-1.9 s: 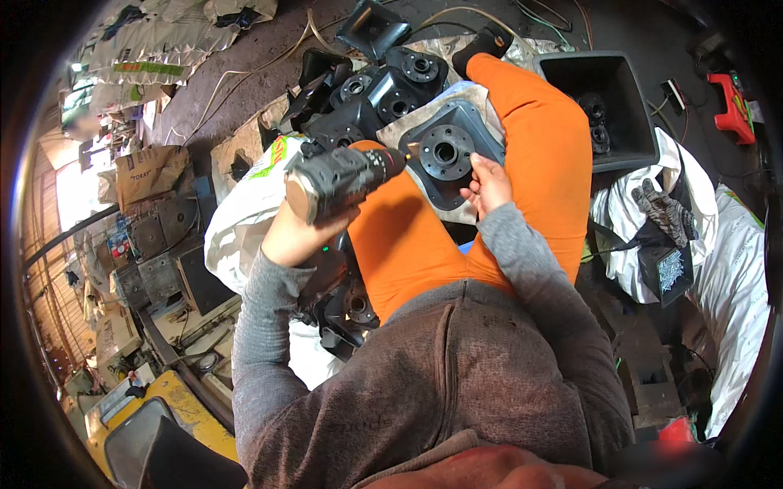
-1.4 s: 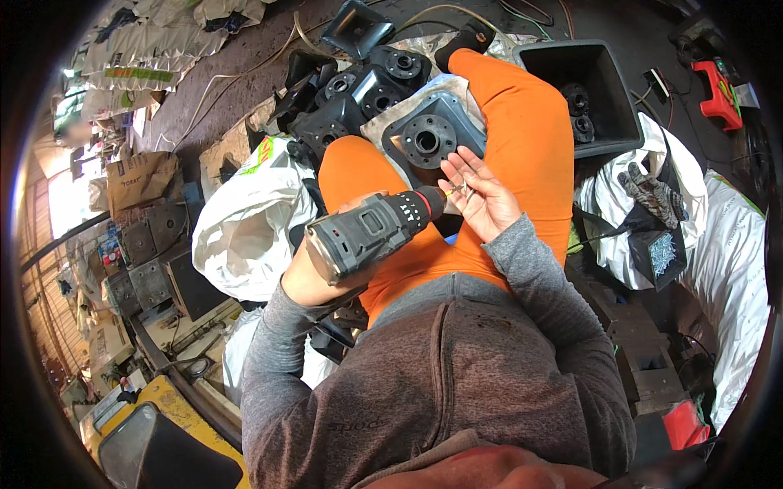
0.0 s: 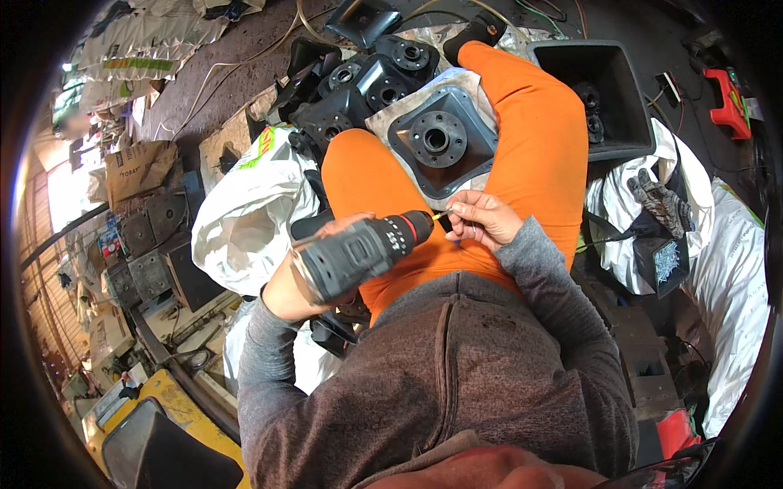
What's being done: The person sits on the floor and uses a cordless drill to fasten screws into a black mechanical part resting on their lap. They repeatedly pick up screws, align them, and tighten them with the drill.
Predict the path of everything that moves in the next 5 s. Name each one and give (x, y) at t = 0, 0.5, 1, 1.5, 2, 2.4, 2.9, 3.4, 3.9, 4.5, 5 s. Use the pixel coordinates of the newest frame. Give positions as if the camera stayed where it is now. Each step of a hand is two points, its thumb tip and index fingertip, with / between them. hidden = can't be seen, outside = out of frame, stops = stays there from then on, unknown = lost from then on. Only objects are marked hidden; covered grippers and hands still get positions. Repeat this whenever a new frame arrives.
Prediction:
grey cordless drill: (358, 252) (361, 199) (376, 180) (357, 166) (370, 169) (378, 168) (379, 164) (354, 167) (359, 177) (346, 172) (347, 161)
few silver screws: (471, 225) hidden hidden hidden (470, 175) (469, 173) (466, 175) (468, 176) hidden hidden hidden
silver screw: (449, 211) (425, 160) (427, 144) (429, 128) (442, 129) (447, 136) (446, 137) (429, 131) (428, 139) (403, 127) (400, 122)
left hand: (357, 289)/(367, 220) (360, 232)/(365, 179) (373, 210)/(387, 153) (357, 194)/(367, 142) (371, 193)/(381, 145) (373, 196)/(388, 147) (370, 197)/(383, 147) (356, 196)/(361, 144) (356, 204)/(365, 157) (350, 199)/(352, 151) (349, 189)/(353, 140)
right hand: (456, 204)/(448, 207) (463, 155)/(461, 156) (457, 153)/(461, 147) (449, 165)/(453, 174) (451, 160)/(457, 147) (450, 159)/(454, 146) (447, 164)/(455, 147) (449, 163)/(458, 145) (453, 164)/(463, 145) (464, 116)/(460, 126) (458, 113)/(455, 125)

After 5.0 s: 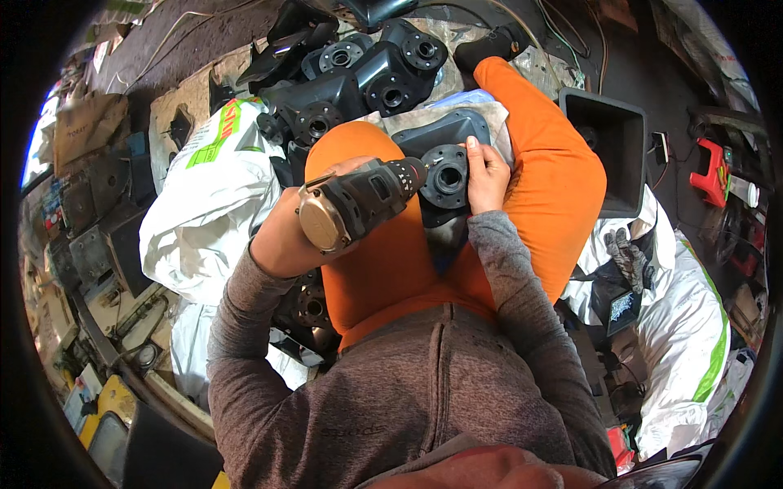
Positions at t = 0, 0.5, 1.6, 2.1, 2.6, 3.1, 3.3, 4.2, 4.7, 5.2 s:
grey cordless drill: (358, 200) (387, 186) (432, 173) (416, 292) (391, 306) (374, 296) (382, 302) (370, 310) (378, 246) (412, 245)
black speaker horn with round flange: (445, 164) (444, 161) (447, 146) (456, 172) (456, 172) (456, 172) (456, 172) (456, 172) (456, 172) (452, 164)
few silver screws: hidden hidden (473, 159) (493, 234) (484, 232) (476, 243) (470, 249) (445, 251) hidden hidden
left hand: (357, 235)/(369, 174) (381, 220)/(401, 162) (410, 210)/(429, 153) (411, 327)/(429, 277) (394, 337)/(411, 290) (373, 334)/(384, 290) (383, 336)/(395, 286) (364, 338)/(380, 287) (374, 279)/(383, 224) (402, 271)/(425, 206)
right hand: (471, 141)/(461, 150) (467, 140)/(459, 146) (466, 141)/(462, 140) (503, 223)/(500, 177) (495, 224)/(485, 182) (497, 215)/(449, 214) (495, 215)/(445, 224) (448, 234)/(436, 234) (430, 194)/(416, 194) (455, 184)/(448, 194)

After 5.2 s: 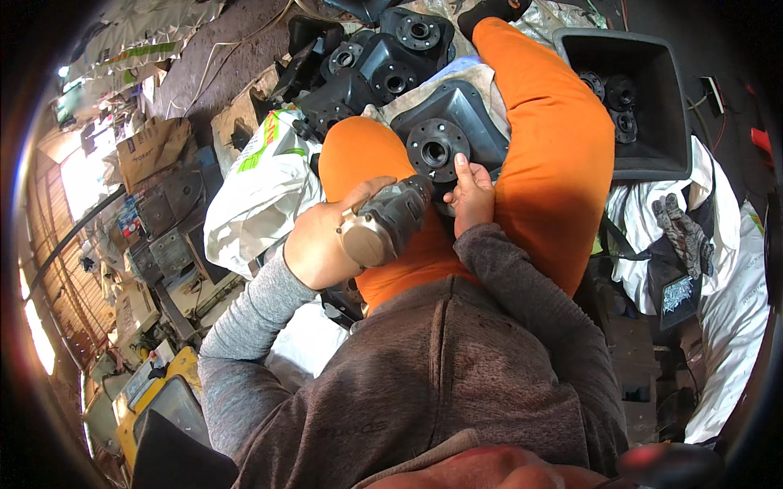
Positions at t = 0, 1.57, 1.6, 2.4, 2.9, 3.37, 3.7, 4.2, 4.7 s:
grey cordless drill: (385, 220) (380, 288) (380, 288) (371, 228) (402, 202) (415, 210) (404, 182) (346, 183) (361, 179)
left hand: (382, 245)/(392, 183) (382, 310)/(391, 272) (384, 311)/(391, 270) (375, 256)/(376, 214) (397, 229)/(409, 174) (412, 233)/(424, 164) (395, 231)/(401, 177) (340, 217)/(341, 188) (347, 205)/(350, 174)
right hand: (460, 157)/(458, 168) (475, 209)/(463, 196) (475, 208)/(463, 195) (469, 178)/(466, 170) (451, 165)/(447, 162) (451, 177)/(446, 178) (450, 163)/(457, 159) (401, 113)/(408, 102) (398, 132)/(417, 133)

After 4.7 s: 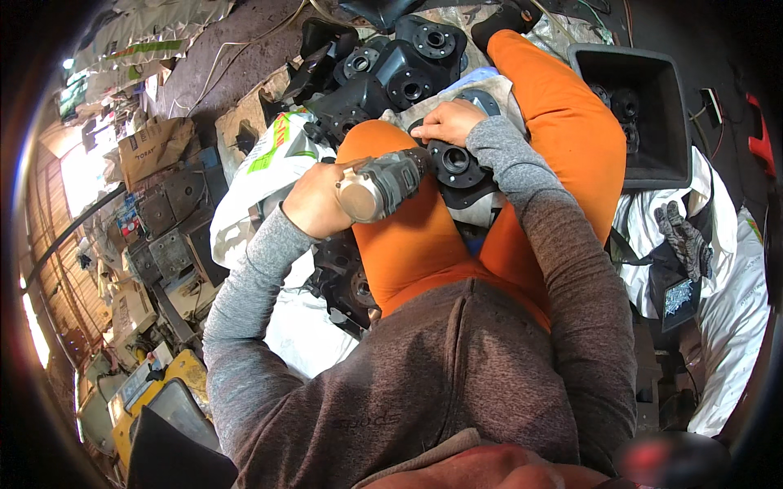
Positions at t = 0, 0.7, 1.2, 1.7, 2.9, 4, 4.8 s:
grey cordless drill: (380, 183) (373, 211) (385, 186) (387, 187) (376, 184) (375, 186) (418, 276)
black speaker horn with round flange: (461, 156) (460, 157) (460, 156) (460, 160) (454, 155) (456, 154) (497, 96)
left hand: (366, 209)/(369, 178) (364, 188)/(394, 165) (363, 191)/(384, 158) (375, 198)/(375, 172) (362, 203)/(393, 148) (371, 210)/(385, 160) (362, 289)/(351, 258)
right hand: (414, 139)/(430, 140) (412, 144)/(432, 139) (414, 143)/(432, 138) (414, 145)/(431, 143) (410, 141)/(427, 136) (409, 139)/(424, 131) (526, 107)/(517, 78)

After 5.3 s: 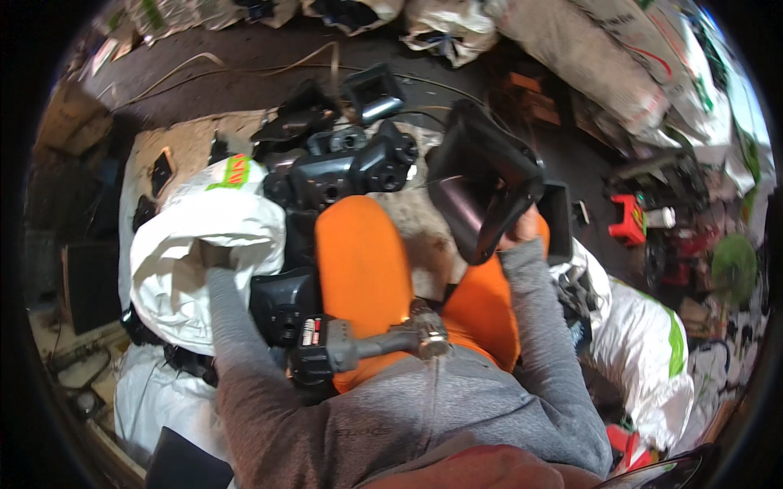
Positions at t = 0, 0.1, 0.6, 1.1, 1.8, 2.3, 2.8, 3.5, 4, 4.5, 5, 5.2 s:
black speaker horn with round flange: (483, 180) (483, 161) (316, 142) (314, 134) stops
black speaker horn with round flange: hidden hidden hidden (234, 237) (196, 268) (438, 237) (282, 130) (287, 171) stops
black square speaker horn: hidden hidden hidden hidden hidden hidden hidden (239, 198) (237, 236) (318, 272) (440, 232) (438, 234)
left hand: (220, 245)/(220, 243) (227, 245)/(226, 244) (238, 252)/(236, 252) (237, 240)/(231, 244) (178, 285)/(178, 288) (427, 289)/(466, 275) (325, 128)/(320, 113) (243, 229)/(244, 234) (234, 230)/(235, 235) (295, 236)/(306, 232) (428, 257)/(443, 240) (426, 292)/(421, 268)
right hand: (520, 190)/(511, 174) (513, 162)/(512, 147) (325, 139)/(321, 116) (323, 179)/(304, 143) (572, 212)/(571, 202) (557, 255)/(554, 249) (553, 257)/(552, 250) (522, 219)/(532, 193) (537, 242)/(552, 221) (563, 243)/(563, 239) (513, 224)/(517, 219) (506, 220)/(515, 221)

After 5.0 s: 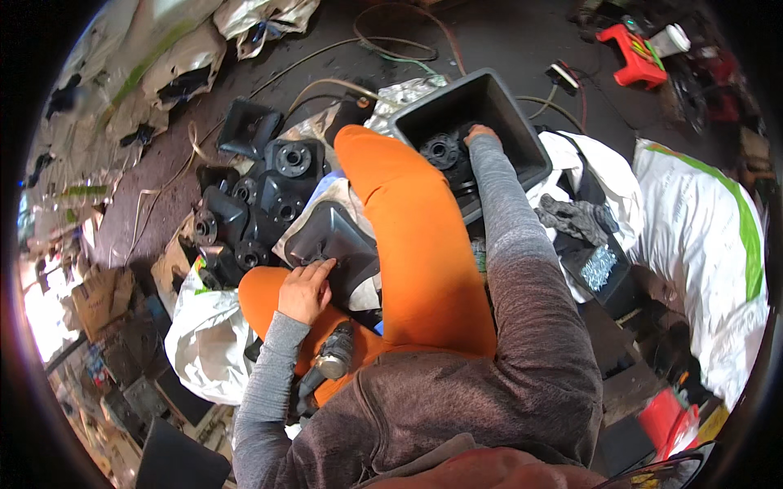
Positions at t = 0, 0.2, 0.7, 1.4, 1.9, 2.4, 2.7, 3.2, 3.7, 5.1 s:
grey cordless drill: (328, 363) (328, 363) (341, 366) (341, 359) (337, 358) (337, 358) (338, 356) (337, 356) (338, 354) (301, 388)
black round flange with holes: (470, 132) (471, 134) (323, 218) (319, 263) stops
small handful of silver screws: hidden hidden hidden hidden hidden (604, 240) (606, 256) (614, 254) (611, 257) (368, 310)
left hand: (327, 285)/(330, 261) (322, 333)/(313, 310) (348, 385)/(330, 349) (335, 385)/(322, 353) (334, 381)/(319, 352) (334, 380)/(322, 352) (334, 380)/(324, 351) (335, 378)/(322, 346) (335, 374)/(322, 341) (321, 407)/(289, 379)
right hand: (469, 139)/(474, 129) (458, 141)/(470, 134) (360, 246)/(328, 228) (482, 256)/(476, 241) (586, 243)/(601, 234) (598, 245)/(604, 238) (609, 251)/(612, 242) (625, 249)/(621, 243) (623, 258)/(620, 244) (376, 283)/(359, 287)

